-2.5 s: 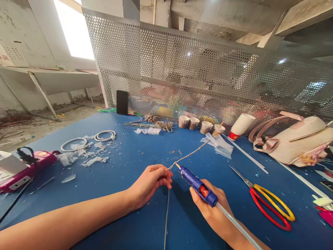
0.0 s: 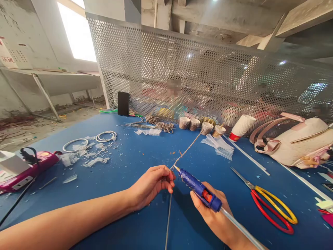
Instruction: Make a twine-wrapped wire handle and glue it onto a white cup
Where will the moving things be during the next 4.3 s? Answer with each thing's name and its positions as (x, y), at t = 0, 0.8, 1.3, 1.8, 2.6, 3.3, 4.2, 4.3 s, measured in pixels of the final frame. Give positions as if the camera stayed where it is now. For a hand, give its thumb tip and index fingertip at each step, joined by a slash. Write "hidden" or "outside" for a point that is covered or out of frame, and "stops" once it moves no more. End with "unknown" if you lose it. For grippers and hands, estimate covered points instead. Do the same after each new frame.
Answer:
blue hot glue gun: (200, 190) (209, 169) (202, 169) stops
twine-wrapped wire: (180, 158) (176, 152) (179, 156) (190, 169) (187, 168) (190, 167) stops
left hand: (173, 172)/(172, 179) (171, 167)/(171, 173) (171, 170)/(173, 177) (176, 186)/(178, 195) (175, 188)/(173, 192) (176, 178)/(177, 190) (172, 175)/(167, 181) (170, 175)/(166, 184)
right hand: (193, 192)/(194, 198) (202, 173)/(199, 182) (200, 177)/(201, 175) (178, 183)/(175, 183) (189, 177)/(191, 181) (189, 178)/(191, 181) (183, 182)/(180, 186) (181, 182)/(177, 187)

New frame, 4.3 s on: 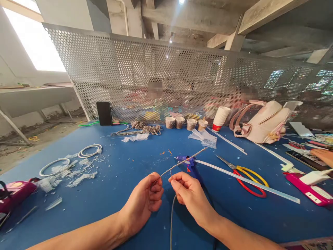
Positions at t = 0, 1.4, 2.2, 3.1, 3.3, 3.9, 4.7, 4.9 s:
twine-wrapped wire: (178, 165) (171, 160) (177, 167) (177, 167) (177, 167) (175, 165) (176, 167) (174, 166)
left hand: (160, 175)/(158, 185) (166, 178)/(163, 184) (163, 178)/(162, 184) (166, 180)/(162, 185) (165, 179)/(161, 183) (166, 179)/(165, 186) (164, 177)/(164, 184) (166, 181)/(164, 186)
right hand: (170, 179)/(169, 184) (171, 177)/(169, 184) (168, 184)/(167, 192) (169, 186)/(166, 191) (169, 186)/(165, 191) (169, 186)/(164, 191) (169, 185)/(166, 191) (171, 184)/(168, 189)

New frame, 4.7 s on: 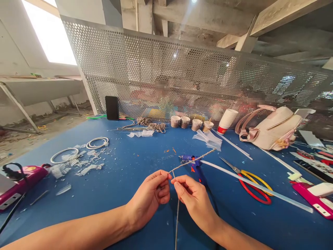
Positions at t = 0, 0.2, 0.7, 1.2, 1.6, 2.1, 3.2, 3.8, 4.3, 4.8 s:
twine-wrapped wire: (182, 165) (180, 163) (182, 165) (180, 163) (180, 164) (182, 166) (187, 171) (176, 156) (166, 148) (160, 157)
left hand: (169, 174)/(169, 180) (171, 177)/(169, 182) (171, 176)/(167, 181) (173, 177)/(169, 183) (172, 176)/(168, 183) (173, 177)/(171, 183) (172, 179)/(170, 182) (168, 169)/(165, 171) (158, 159)/(155, 162) (157, 167)/(151, 169)
right hand: (175, 182)/(170, 187) (177, 181)/(172, 186) (174, 183)/(169, 189) (172, 186)/(169, 191) (172, 186)/(170, 192) (171, 186)/(167, 191) (173, 187)/(171, 196) (173, 184)/(171, 193) (185, 184)/(179, 183) (193, 171)/(192, 168)

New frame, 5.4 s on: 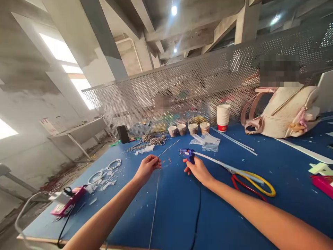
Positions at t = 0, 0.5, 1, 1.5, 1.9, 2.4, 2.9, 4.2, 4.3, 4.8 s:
blue hot glue gun: (189, 153) (192, 156) (182, 164) (186, 162) (189, 161) (188, 160) (183, 169) stops
twine-wrapped wire: (163, 152) (170, 158) (175, 171) (176, 170) (180, 171) (179, 171) (170, 157) stops
left hand: (160, 157)/(158, 160) (166, 162)/(164, 165) (173, 174)/(172, 176) (174, 175)/(174, 174) (177, 179)/(176, 181) (177, 180)/(177, 185) (168, 167)/(169, 171) stops
right hand: (187, 161)/(184, 160) (186, 161)/(187, 166) (179, 170)/(179, 168) (181, 168)/(181, 166) (184, 167)/(183, 166) (183, 166)/(183, 164) (181, 175)/(185, 182) stops

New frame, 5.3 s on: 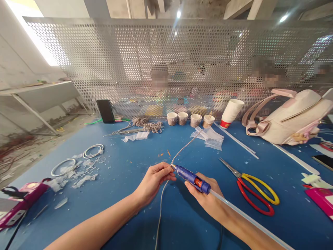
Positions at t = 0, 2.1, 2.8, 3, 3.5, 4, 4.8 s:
blue hot glue gun: (193, 178) (197, 173) (196, 174) (198, 174) (198, 174) (202, 171) (198, 161)
right hand: (188, 181)/(194, 190) (189, 177)/(192, 188) (189, 179)/(191, 188) (190, 178)/(192, 188) (190, 178)/(191, 186) (193, 174)/(195, 186) (193, 165)/(195, 164)

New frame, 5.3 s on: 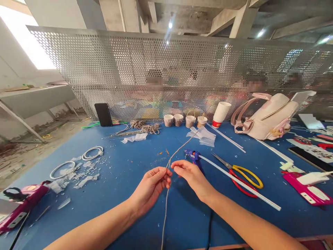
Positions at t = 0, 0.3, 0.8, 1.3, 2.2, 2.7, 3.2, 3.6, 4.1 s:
twine-wrapped wire: (173, 155) (174, 155) (174, 157) (173, 156) (180, 162) (177, 161) (180, 172) (175, 167) (174, 164)
left hand: (169, 169)/(171, 174) (167, 170)/(170, 173) (166, 172)/(168, 174) (166, 172)/(166, 174) (166, 174)/(162, 178) (162, 173)/(158, 178) (157, 172)/(154, 181) (156, 174)/(153, 185) (153, 169)/(148, 178)
right hand: (174, 169)/(171, 168) (171, 166)/(170, 170) (174, 167)/(174, 170) (172, 170)/(174, 175) (169, 174)/(170, 181) (163, 179)/(159, 184) (163, 182)/(156, 183) (162, 183)/(155, 182) (166, 187)/(158, 187)

